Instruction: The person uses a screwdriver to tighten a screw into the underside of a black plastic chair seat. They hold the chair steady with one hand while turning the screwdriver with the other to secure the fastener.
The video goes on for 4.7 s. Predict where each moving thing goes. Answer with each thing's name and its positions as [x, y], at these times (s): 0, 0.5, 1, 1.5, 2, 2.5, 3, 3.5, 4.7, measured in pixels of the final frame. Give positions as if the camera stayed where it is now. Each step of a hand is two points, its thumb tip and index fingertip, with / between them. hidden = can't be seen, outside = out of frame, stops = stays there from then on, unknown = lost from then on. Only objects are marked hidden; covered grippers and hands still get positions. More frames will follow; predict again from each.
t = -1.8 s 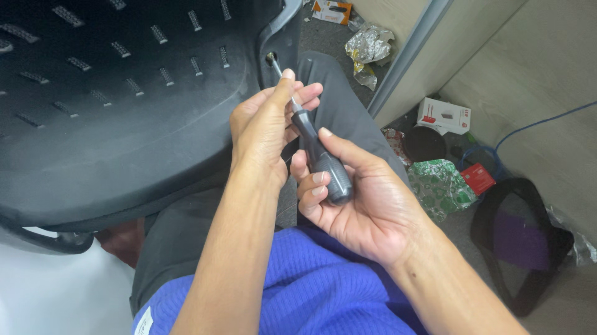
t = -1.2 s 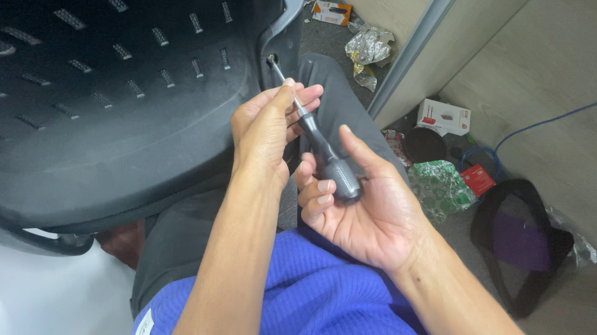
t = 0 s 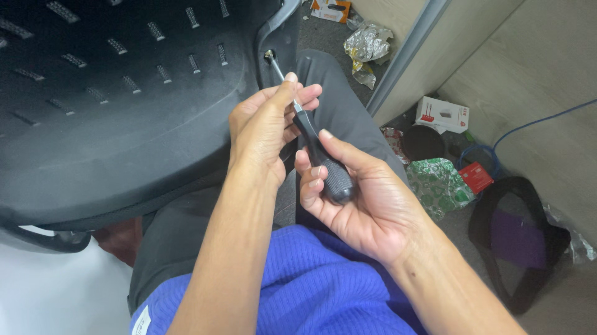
right hand: [329, 131]/[301, 146] [336, 129]/[302, 154] [342, 135]/[302, 157] [339, 138]/[295, 160] [331, 137]/[301, 150] [328, 133]/[302, 146] [327, 135]/[299, 146] [328, 133]/[306, 142] [325, 139]/[296, 151]

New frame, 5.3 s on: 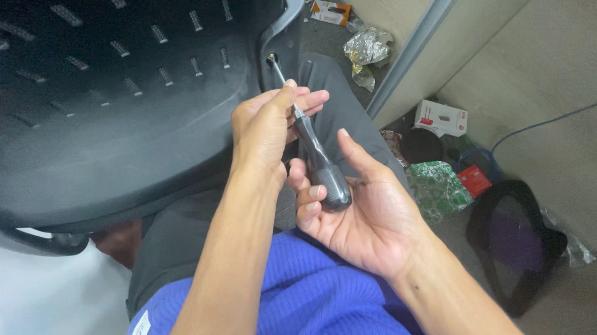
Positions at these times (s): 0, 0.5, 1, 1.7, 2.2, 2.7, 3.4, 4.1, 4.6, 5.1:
right hand: [345, 137]/[303, 159] [330, 150]/[296, 159] [333, 139]/[300, 152] [343, 135]/[292, 165] [334, 142]/[296, 154] [329, 138]/[300, 147] [344, 142]/[301, 163] [336, 141]/[309, 150] [347, 133]/[305, 150] [345, 133]/[302, 155]

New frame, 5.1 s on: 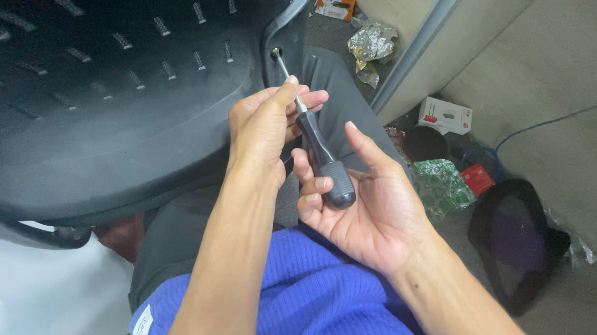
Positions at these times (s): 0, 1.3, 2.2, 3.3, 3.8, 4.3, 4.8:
right hand: [350, 128]/[305, 151] [352, 129]/[313, 148] [347, 128]/[297, 157] [336, 126]/[307, 138] [338, 128]/[308, 145] [352, 127]/[309, 148] [341, 136]/[303, 148]

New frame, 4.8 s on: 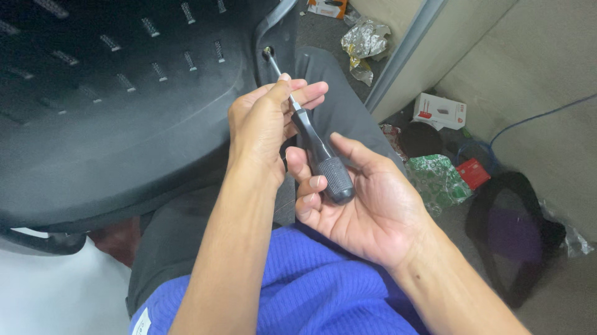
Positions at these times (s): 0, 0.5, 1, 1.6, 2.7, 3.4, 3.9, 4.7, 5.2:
left hand: [290, 75]/[305, 84] [288, 73]/[306, 82] [286, 76]/[306, 82] [297, 77]/[306, 93] [290, 73]/[302, 88] [289, 83]/[301, 99] [296, 82]/[305, 94] stops
right hand: [338, 135]/[300, 148] [331, 135]/[304, 150] [330, 133]/[303, 145] [325, 129]/[298, 139] [329, 131]/[302, 150] [322, 137]/[297, 150] [325, 138]/[297, 157] [323, 135]/[294, 146] [326, 141]/[297, 157]

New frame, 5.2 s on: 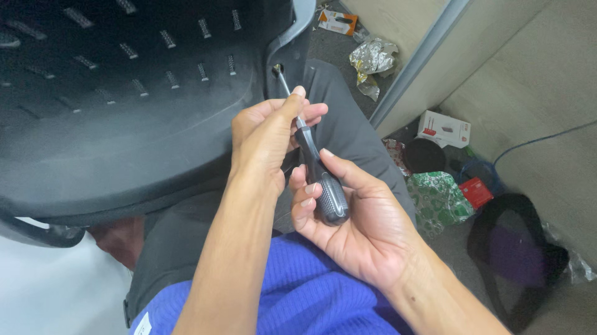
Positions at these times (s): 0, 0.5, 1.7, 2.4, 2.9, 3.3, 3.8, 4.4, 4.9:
right hand: [331, 151]/[302, 166] [344, 137]/[307, 161] [338, 144]/[296, 171] [324, 148]/[299, 163] [326, 148]/[302, 166] [323, 146]/[303, 163] [329, 154]/[298, 166] [337, 146]/[302, 170] [336, 144]/[303, 164]

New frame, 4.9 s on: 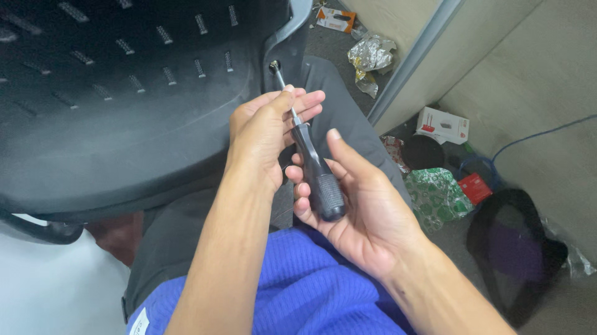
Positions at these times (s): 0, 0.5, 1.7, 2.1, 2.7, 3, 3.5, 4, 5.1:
black-handled screwdriver: [308, 149] [310, 147] [315, 145] [315, 146] [315, 149] [317, 148] [331, 152] [377, 118] outside
small brass screw: [274, 66] [272, 63] [275, 60] [272, 62] [272, 67] [274, 64] hidden hidden outside
left hand: [290, 86]/[305, 93] [291, 83]/[301, 89] [284, 75]/[293, 85] [263, 72]/[281, 71] [264, 60]/[279, 68] [271, 61]/[282, 63] [289, 54]/[301, 59] [339, 4]/[349, 14] outside
right hand: [334, 140]/[301, 160] [319, 148]/[304, 155] [333, 149]/[309, 155] [333, 150]/[308, 157] [336, 157]/[313, 164] [338, 158]/[315, 165] [344, 164]/[324, 172] [373, 141]/[377, 155] outside

